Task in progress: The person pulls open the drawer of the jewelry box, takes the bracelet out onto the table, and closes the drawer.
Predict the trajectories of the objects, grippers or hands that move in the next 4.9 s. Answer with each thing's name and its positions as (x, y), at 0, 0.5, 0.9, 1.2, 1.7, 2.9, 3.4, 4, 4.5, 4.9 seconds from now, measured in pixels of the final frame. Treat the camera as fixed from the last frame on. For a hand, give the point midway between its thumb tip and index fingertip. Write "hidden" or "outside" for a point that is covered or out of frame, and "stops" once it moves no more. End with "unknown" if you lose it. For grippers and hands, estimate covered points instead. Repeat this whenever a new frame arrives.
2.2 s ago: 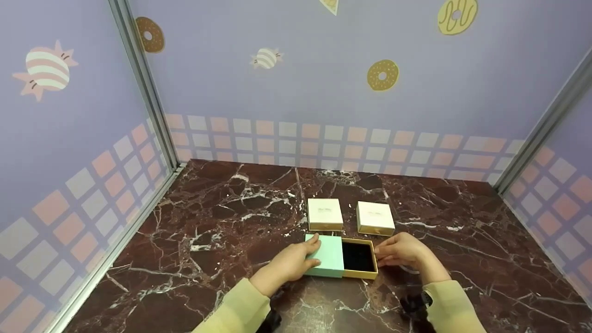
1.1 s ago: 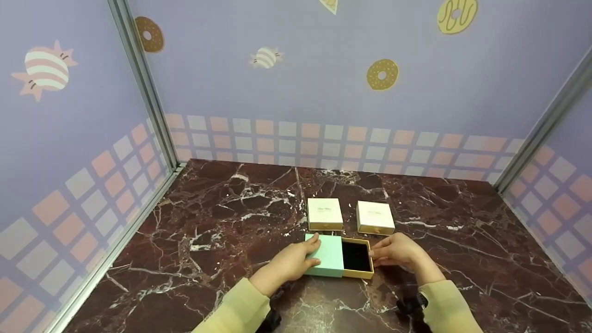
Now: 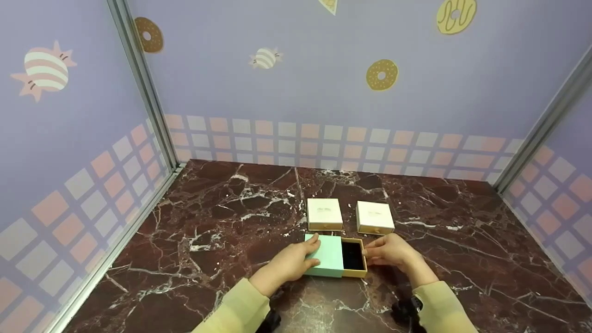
right hand: (357, 249) (352, 249) (349, 249) (347, 249) (344, 249) (338, 250) (338, 250) (339, 249) (342, 240) (338, 240)

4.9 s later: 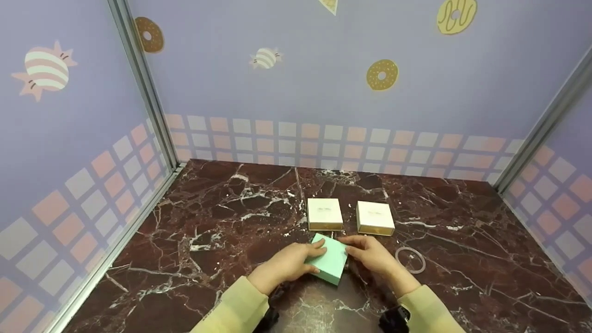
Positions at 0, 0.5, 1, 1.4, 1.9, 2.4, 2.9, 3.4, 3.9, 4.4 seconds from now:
mint green jewelry box: (328, 258) (328, 256) (328, 256) (324, 254) (323, 253) (307, 250) (282, 241) (271, 226) (270, 214) (271, 212)
left hand: (320, 256) (310, 246) (305, 242) (305, 239) (305, 241) (290, 238) (264, 230) (254, 216) (252, 205) (253, 203)
right hand: (338, 240) (341, 246) (341, 251) (337, 250) (333, 249) (320, 244) (294, 235) (283, 220) (281, 211) (282, 208)

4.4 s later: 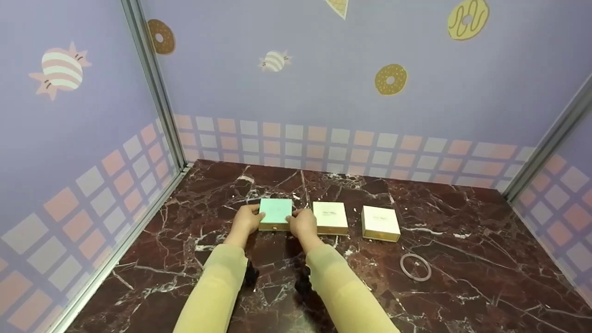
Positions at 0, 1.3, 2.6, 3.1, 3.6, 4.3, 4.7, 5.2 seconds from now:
cream jewelry box: (330, 217) (330, 217) (328, 217) (328, 218) (328, 222) (329, 235) (330, 243) (332, 250)
left hand: (259, 204) (258, 203) (311, 198) (313, 205) (312, 208) (312, 221) (313, 229) (314, 236)
right hand: (287, 211) (290, 207) (340, 201) (340, 206) (339, 209) (341, 224) (343, 232) (345, 238)

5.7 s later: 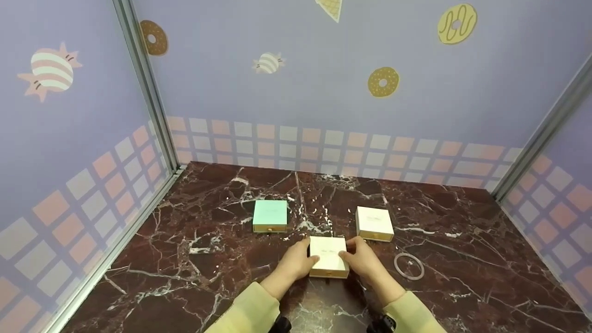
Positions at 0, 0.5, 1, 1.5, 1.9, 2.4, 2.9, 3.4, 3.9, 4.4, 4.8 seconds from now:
left hand: (311, 242) (311, 243) (314, 245) (322, 252) (320, 251) (316, 250) (316, 250) (314, 246) (317, 244) (321, 247) (322, 246)

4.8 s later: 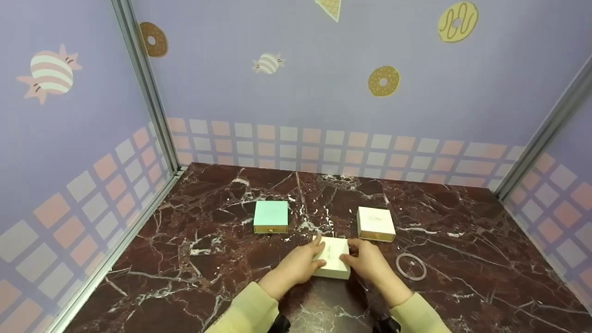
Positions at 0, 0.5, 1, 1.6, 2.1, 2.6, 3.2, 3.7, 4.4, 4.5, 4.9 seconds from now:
right hand: (342, 245) (342, 246) (343, 244) (347, 248) (345, 253) (345, 255) (346, 255) (348, 256) (353, 256) (354, 257) (358, 257)

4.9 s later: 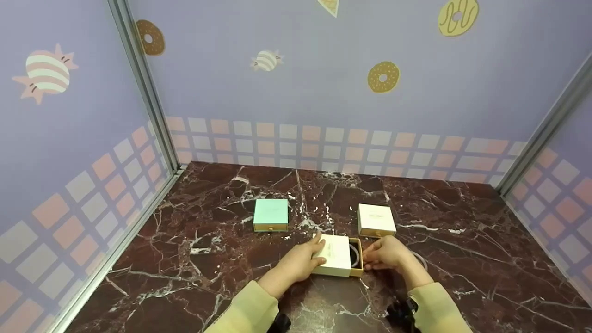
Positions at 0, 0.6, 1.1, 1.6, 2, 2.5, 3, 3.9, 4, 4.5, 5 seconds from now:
right hand: (358, 255) (364, 255) (369, 256) (374, 256) (375, 257) (376, 257) (377, 257) (377, 244) (376, 240) (368, 235) (360, 241)

